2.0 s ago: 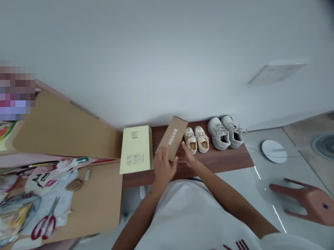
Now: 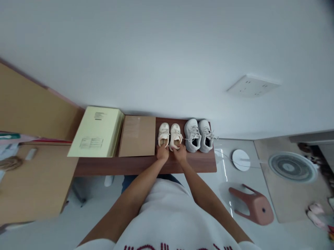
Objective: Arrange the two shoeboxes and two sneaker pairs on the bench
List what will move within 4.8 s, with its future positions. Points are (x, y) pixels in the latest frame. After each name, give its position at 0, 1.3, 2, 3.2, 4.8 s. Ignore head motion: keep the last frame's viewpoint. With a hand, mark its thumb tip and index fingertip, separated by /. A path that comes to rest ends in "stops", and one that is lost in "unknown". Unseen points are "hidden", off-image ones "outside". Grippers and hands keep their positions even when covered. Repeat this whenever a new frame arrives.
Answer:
pale yellow shoebox: (97, 132) (97, 132) (97, 132) (97, 135) (104, 134)
small cream sneaker: (175, 136) (179, 142) stops
large white-grey sneaker: (192, 135) (200, 137) (196, 143) stops
large white-grey sneaker: (206, 135) hidden (212, 140) (204, 144) (204, 144)
left hand: (168, 148)/(166, 147) (198, 147)/(197, 149) unknown

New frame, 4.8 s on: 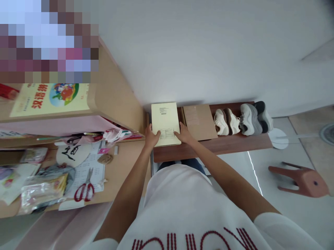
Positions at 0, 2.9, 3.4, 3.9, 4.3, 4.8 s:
pale yellow shoebox: (165, 124) (168, 125) (173, 124) (166, 124) stops
right hand: (174, 133)/(180, 122) (174, 134)/(179, 125) (180, 133)/(187, 127) (177, 136)/(176, 131) (176, 137)/(178, 132) (178, 141)/(182, 132)

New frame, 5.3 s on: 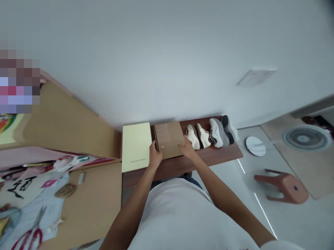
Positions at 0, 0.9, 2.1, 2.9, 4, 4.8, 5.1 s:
left hand: (162, 147)/(155, 141) (163, 142)/(158, 140) (165, 148)/(165, 150) (160, 147)/(158, 145) (164, 150)/(157, 145) (197, 149)/(195, 146) (197, 146)/(196, 142)
right hand: (179, 145)/(183, 135) (180, 141)/(182, 137) (189, 141)/(189, 135) (182, 141)/(181, 138) unknown

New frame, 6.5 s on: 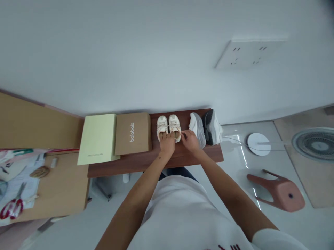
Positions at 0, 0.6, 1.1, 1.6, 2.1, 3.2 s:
large white-grey sneaker: (197, 128) (195, 130) (194, 125) (191, 124) (192, 125) (196, 125)
large white-grey sneaker: (213, 127) (212, 127) (213, 123) (209, 123) (207, 124) (211, 124)
left hand: (174, 140)/(173, 133) (195, 147)/(193, 144) (198, 142)/(196, 139) (199, 141)/(198, 139) (198, 142)/(198, 141) (203, 144)/(199, 149)
right hand: (182, 135)/(181, 133) (216, 143)/(216, 140) (216, 140)/(218, 138) (209, 140)/(210, 139) (207, 140)/(207, 139) (210, 141)/(209, 136)

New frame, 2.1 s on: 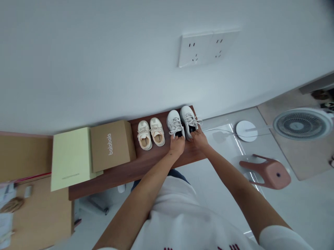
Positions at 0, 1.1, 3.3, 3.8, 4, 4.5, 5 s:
pale yellow shoebox: (72, 158) (72, 158) (66, 164) (69, 160) (71, 160) (75, 158) (72, 160)
left hand: (182, 143)/(182, 142) (180, 149)/(177, 154) (49, 182)/(67, 174) (52, 180)/(61, 175) (53, 178)/(59, 173) (56, 177)/(59, 171) (101, 160)/(108, 155)
right hand: (191, 139)/(191, 138) (188, 144)/(187, 138) (58, 183)/(75, 166) (58, 182)/(88, 161) (67, 181)/(85, 162) (81, 185)/(89, 168) (128, 153)/(136, 144)

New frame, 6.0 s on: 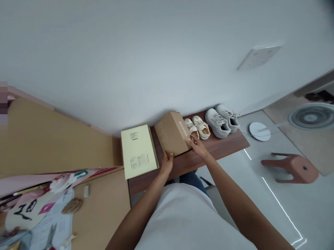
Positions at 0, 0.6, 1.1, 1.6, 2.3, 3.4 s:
left hand: (171, 152)/(167, 150) (166, 152)/(161, 150) (201, 142)/(195, 136) (195, 136)/(195, 137) (232, 132)/(227, 129) (224, 131)/(218, 132)
right hand: (187, 141)/(189, 135) (186, 145)/(184, 142) (204, 136)/(203, 132) (210, 129)/(209, 131) (232, 126)/(231, 123) unknown

